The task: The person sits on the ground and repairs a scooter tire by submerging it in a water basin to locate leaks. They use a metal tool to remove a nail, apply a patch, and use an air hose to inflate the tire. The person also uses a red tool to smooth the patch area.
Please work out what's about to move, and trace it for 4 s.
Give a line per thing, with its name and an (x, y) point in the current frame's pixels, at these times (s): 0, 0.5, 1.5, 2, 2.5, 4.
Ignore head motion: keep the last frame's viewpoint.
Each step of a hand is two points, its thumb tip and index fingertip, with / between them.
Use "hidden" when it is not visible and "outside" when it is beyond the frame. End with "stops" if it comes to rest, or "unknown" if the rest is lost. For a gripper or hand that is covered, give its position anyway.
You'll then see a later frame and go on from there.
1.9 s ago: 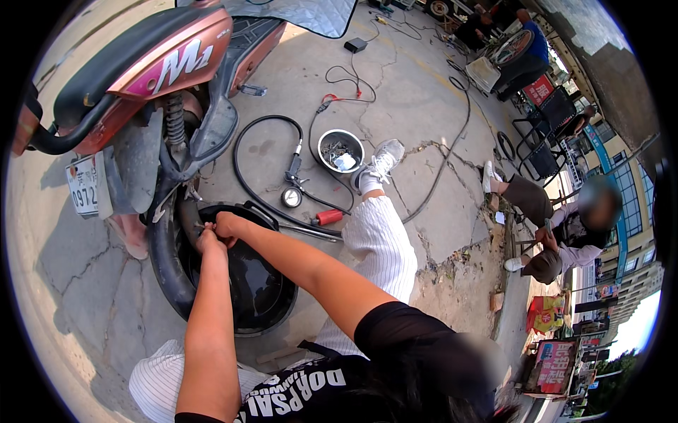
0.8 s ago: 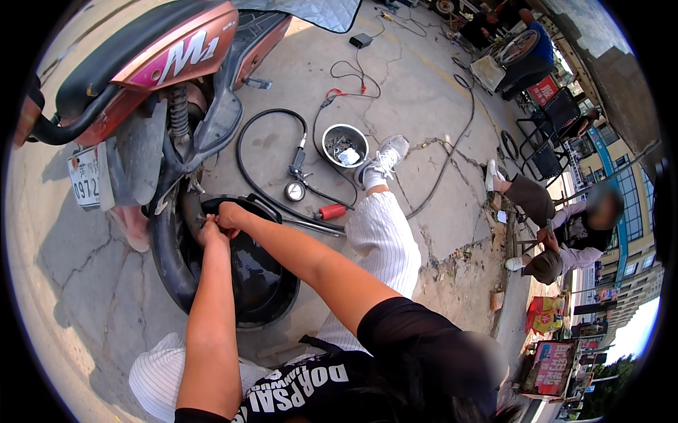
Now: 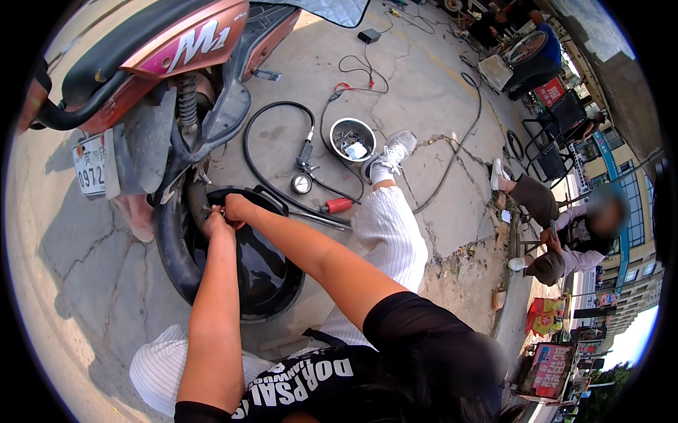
small metal valve tool: (221, 209) (219, 212) (254, 258) (260, 274) (258, 265) hidden
left hand: (215, 204)/(220, 206) (212, 206)/(215, 207) (234, 220)/(239, 223) (252, 242)/(256, 239) (234, 240)/(237, 238) (241, 258)/(243, 253)
right hand: (224, 221)/(227, 221) (226, 224)/(229, 225) (252, 264)/(252, 271) (260, 279)/(261, 285) (267, 254)/(259, 257) (237, 229)/(225, 234)

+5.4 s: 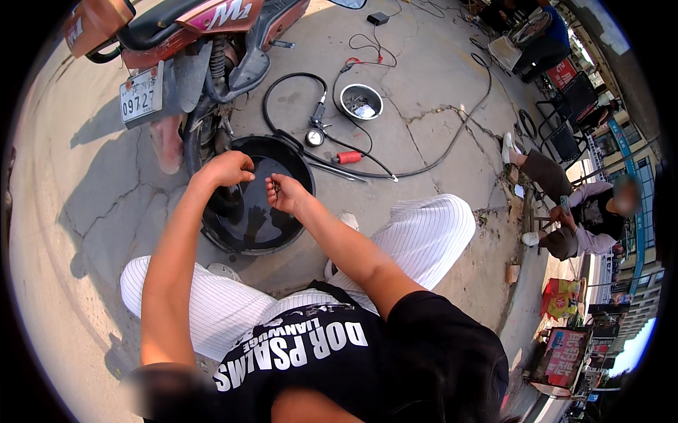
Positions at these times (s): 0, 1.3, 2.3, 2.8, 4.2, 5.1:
black rubber inner tube: (214, 174) (225, 181) (236, 169) (235, 166) stops
left hand: (250, 178)/(250, 167) (217, 164)/(219, 171) (229, 153)/(234, 158) (229, 152)/(232, 159) (225, 154)/(228, 162) (237, 160)/(234, 164)
right hand: (272, 174)/(269, 181) (277, 155)/(275, 157) (251, 194)/(242, 193) stops

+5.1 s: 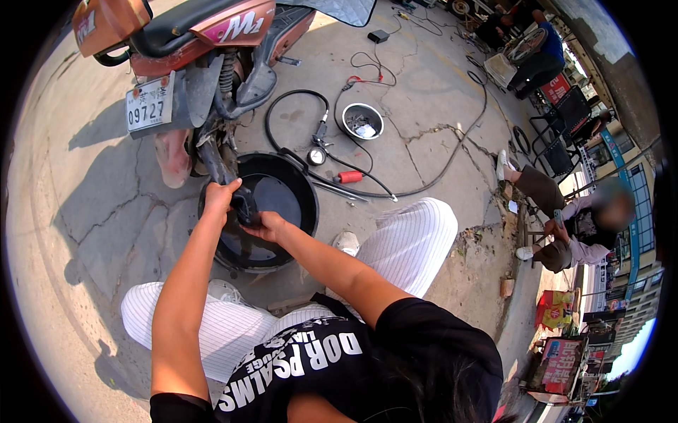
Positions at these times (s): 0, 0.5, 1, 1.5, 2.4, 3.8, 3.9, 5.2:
black rubber inner tube: (231, 185) (225, 192) (218, 201) (220, 190) (225, 187) (208, 199) (207, 199) (191, 171)
left hand: (240, 180)/(236, 184) (221, 189)/(219, 187) (205, 172)/(206, 175) (196, 177)/(204, 181) (196, 167)/(207, 172) (186, 198)/(195, 206) (188, 198)/(197, 208) (184, 181)/(179, 178)
right hand: (252, 214)/(243, 214) (255, 213)/(245, 217) (253, 202)/(253, 205) (253, 126)/(249, 124) (236, 115)/(234, 113) (241, 121)/(242, 118) (241, 122)/(241, 119) (241, 129)/(238, 133)

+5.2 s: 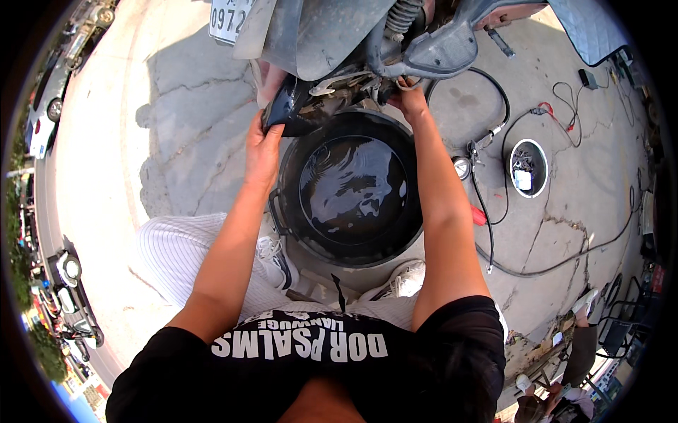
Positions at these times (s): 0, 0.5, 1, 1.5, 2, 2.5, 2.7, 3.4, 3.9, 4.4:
black rubber inner tube: (297, 108) (317, 146) (328, 146) (332, 133) (283, 124) (318, 160) (320, 156) (316, 154) (299, 153) (341, 150)
small metal valve tool: hidden hidden hidden hidden (393, 86) hidden hidden hidden hidden (443, 142)
left hand: (279, 118)/(277, 107) (300, 150)/(303, 163) (308, 101)/(313, 114) (333, 160)/(335, 149) (263, 111)/(272, 121) (299, 165)/(306, 190) (304, 164)/(315, 193) (302, 165)/(299, 177) (282, 146)/(296, 182) (329, 149)/(325, 146)
right hand: (397, 75)/(391, 77) (393, 71)/(400, 61) (399, 72)/(401, 76) (401, 80)/(393, 78) (391, 83)/(396, 86) (387, 73)/(386, 65) (393, 67)/(388, 63) (393, 75)/(390, 79) (333, 130)/(343, 124) (446, 148)/(441, 141)

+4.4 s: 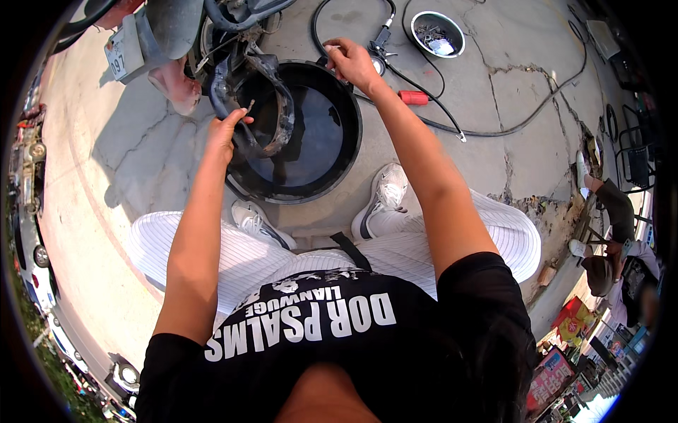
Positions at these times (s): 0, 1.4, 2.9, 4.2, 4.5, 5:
small metal valve tool: (329, 49) (405, 153) hidden hidden (266, 102) (293, 85)
left hand: (243, 109)/(242, 112) (249, 111)/(250, 109) (266, 107)/(263, 104) (266, 102)/(261, 102) (260, 101)/(259, 94) (256, 99)/(262, 93)
right hand: (333, 50)/(330, 50) (404, 143)/(402, 144) (278, 104)/(276, 102) (268, 104)/(271, 99) (270, 103)/(270, 98) (295, 84)/(284, 70)

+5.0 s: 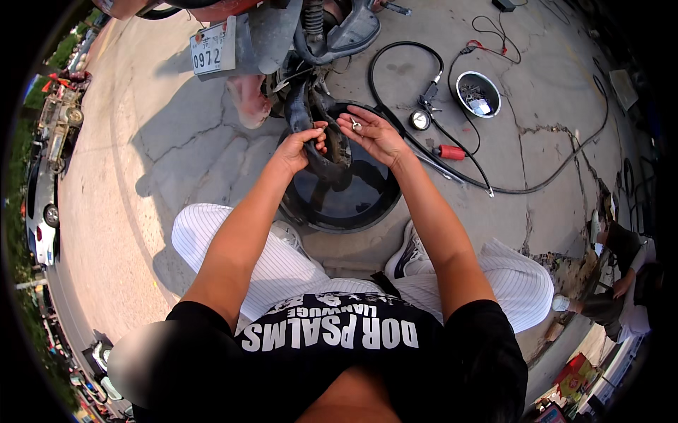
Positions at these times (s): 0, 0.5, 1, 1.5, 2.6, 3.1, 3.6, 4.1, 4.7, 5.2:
small metal valve tool: (355, 125) (342, 120) (335, 116) (331, 116) (331, 122) (328, 127) (327, 132) stops
left hand: (319, 130)/(324, 125) (323, 130)/(328, 128) (321, 126)/(325, 125) (320, 126)/(324, 126) (319, 130)/(319, 131) stops
right hand: (358, 124)/(348, 109) (346, 112)/(341, 108) (342, 106)/(342, 104) (338, 107)/(337, 106) (333, 114)/(338, 115) (332, 115)/(338, 117) (332, 122)/(330, 121) (324, 139)/(328, 130) (327, 127)/(332, 139) (323, 131)/(327, 146)

